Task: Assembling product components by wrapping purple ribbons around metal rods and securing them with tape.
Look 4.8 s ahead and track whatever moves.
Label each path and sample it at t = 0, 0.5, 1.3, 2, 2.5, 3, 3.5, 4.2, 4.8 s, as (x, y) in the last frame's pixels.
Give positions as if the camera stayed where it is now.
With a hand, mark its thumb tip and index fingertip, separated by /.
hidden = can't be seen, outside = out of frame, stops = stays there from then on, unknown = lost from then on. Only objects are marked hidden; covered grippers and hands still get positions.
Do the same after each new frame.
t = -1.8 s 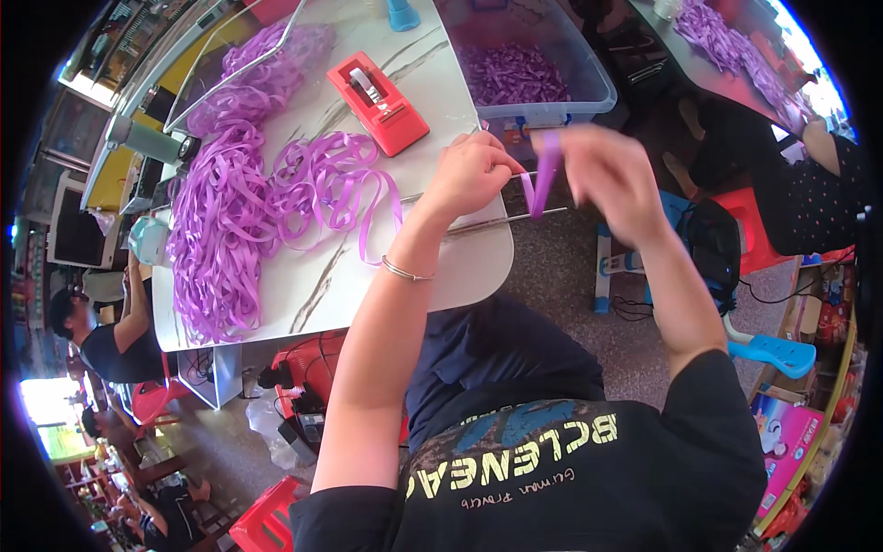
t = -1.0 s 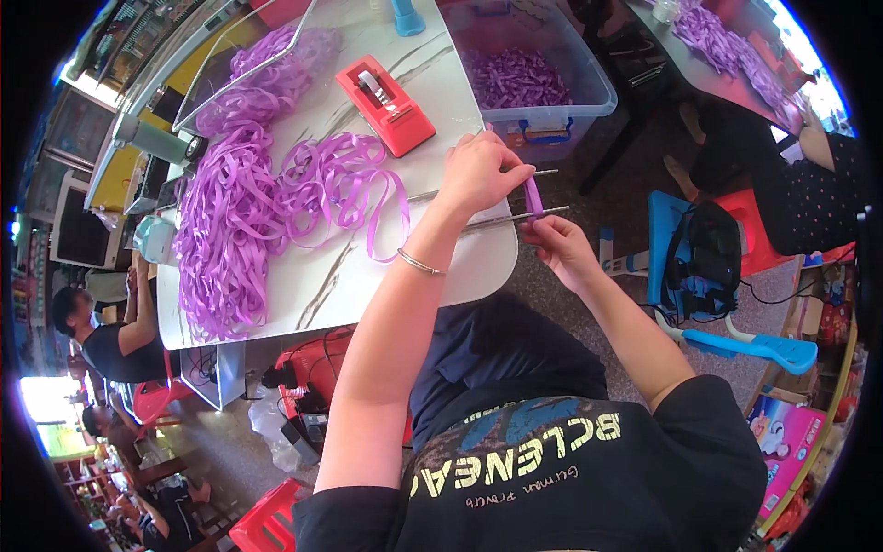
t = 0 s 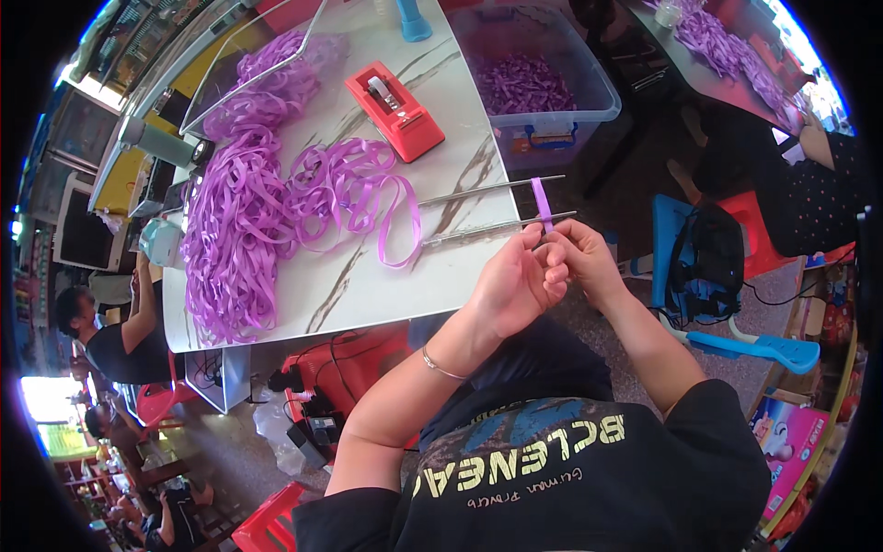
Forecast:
small piece of clear tape: hidden hidden (421, 141) (489, 167) (542, 204) hidden hidden hidden hidden
left hand: (537, 228)/(548, 253) (541, 248)/(547, 235) (542, 252)/(548, 234) (542, 249)/(546, 234) (542, 250)/(554, 230) (540, 253)/(557, 226) (542, 252)/(560, 227) (541, 259)/(550, 234) (540, 255)/(558, 228)
right hand: (553, 232)/(545, 240) (454, 89)/(450, 97) (422, 132)/(425, 139) (490, 166)/(499, 170) (547, 201)/(562, 192) (546, 187)/(526, 187) (547, 193)/(538, 204) (547, 199)/(542, 207) (555, 182)/(540, 206)

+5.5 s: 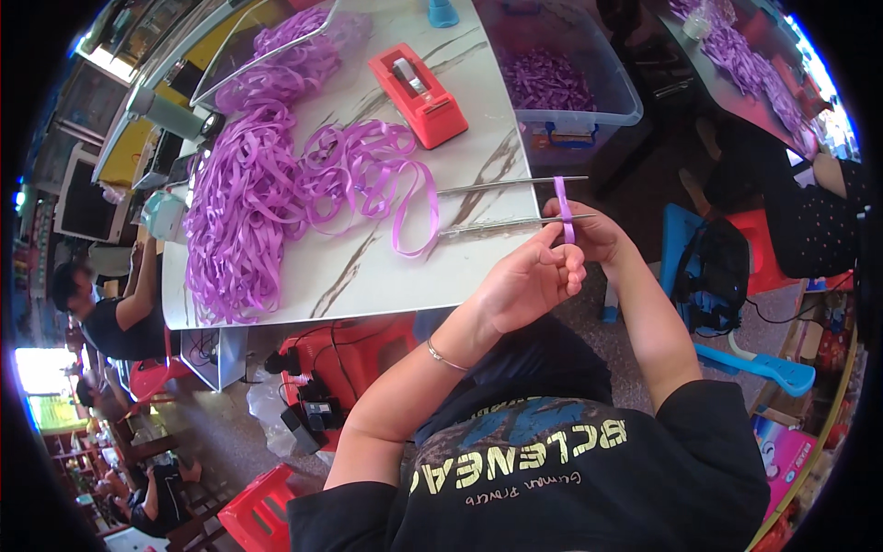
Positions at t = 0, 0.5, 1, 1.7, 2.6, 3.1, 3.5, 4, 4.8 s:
purple ribbon loop: (564, 211) (575, 207) (651, 238) hidden hidden hidden hidden hidden hidden
purple ribbon loop: (414, 207) (414, 207) (411, 204) (246, 165) (587, 269) (612, 250) (574, 256) (585, 271) (598, 259)
left hand: (558, 253)/(580, 221) (389, 186)/(385, 179) (380, 209)/(365, 198) (166, 105)/(232, 51) (541, 283)/(557, 274) (539, 272)/(557, 256) (562, 249)/(575, 257) (574, 248)/(588, 249) (598, 248)/(607, 255)
right hand: (564, 203)/(546, 211) (568, 185)/(554, 193) (656, 221)/(644, 219) (600, 236)/(596, 235) (602, 242)/(595, 247) (674, 191)/(658, 195) (635, 224)/(634, 190) (609, 237)/(601, 232) (628, 218)/(619, 209)

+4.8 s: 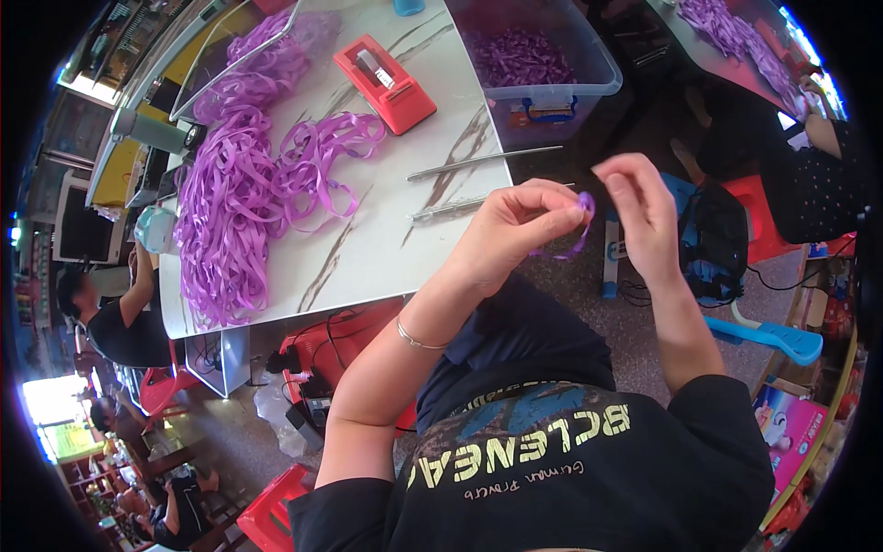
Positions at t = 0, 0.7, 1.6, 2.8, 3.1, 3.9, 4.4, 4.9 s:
purple ribbon loop: (577, 228) (568, 217) (620, 223) (595, 228) (558, 245) (569, 255) (562, 251) (535, 271)
left hand: (575, 216)/(585, 222) (543, 148)/(559, 162) (515, 242)/(511, 249) (495, 191)/(491, 176) (528, 212)/(543, 201) (526, 249)/(552, 230) (527, 240)/(546, 221) (542, 235)/(549, 254)
right hand: (605, 182)/(595, 174) (582, 295)/(579, 291) (695, 215)/(716, 183) (648, 277)/(678, 238) (606, 313)/(608, 303) (577, 222)/(569, 256) (568, 229)/(564, 241) (583, 235)/(584, 238)

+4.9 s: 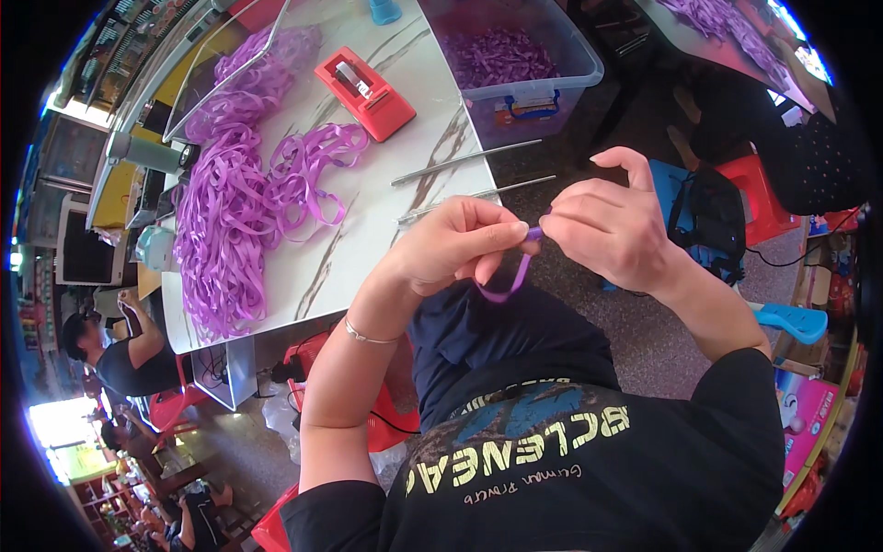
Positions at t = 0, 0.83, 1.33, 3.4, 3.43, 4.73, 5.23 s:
purple ribbon loop: (517, 265) (533, 248) (552, 235) (532, 214) (534, 220) (572, 245) (503, 102)
left hand: (522, 229)/(531, 247) (525, 231)/(528, 245) (536, 217)/(546, 219) (511, 146)/(509, 142) (511, 145)/(509, 141) (504, 140)/(498, 136) (508, 153)/(504, 151)
right hand: (563, 226)/(564, 228) (563, 232)/(558, 253) (584, 226)/(578, 240) (555, 292)/(546, 290) (557, 305)/(549, 303) (612, 386)/(591, 343) (469, 9)/(455, 21)

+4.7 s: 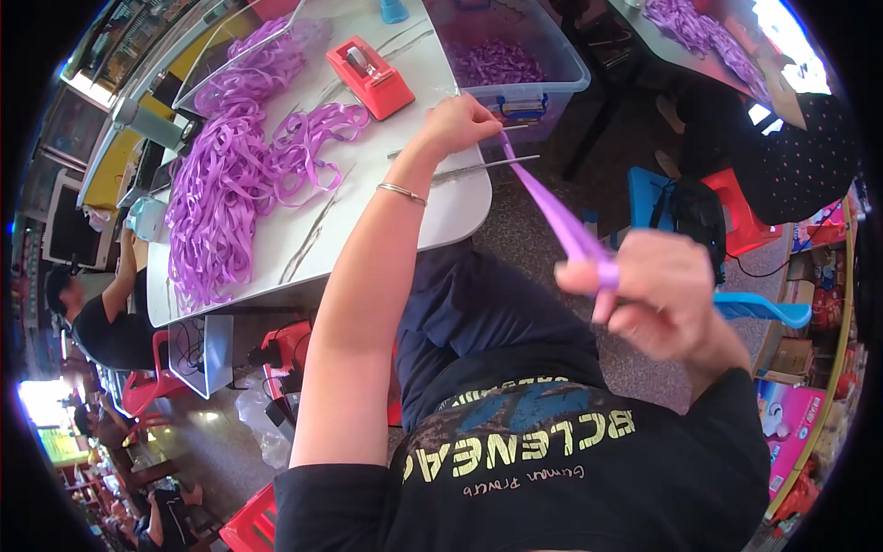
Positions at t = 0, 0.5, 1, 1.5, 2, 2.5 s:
purple ribbon loop: (555, 214) (495, 95) (514, 169) (525, 192) (505, 139) (510, 159)
right hand: (603, 316)/(577, 270) (471, 11)/(458, 22) (493, 162)/(484, 171) (563, 261)/(544, 256) (495, 91)/(489, 107) (515, 179)/(506, 183)

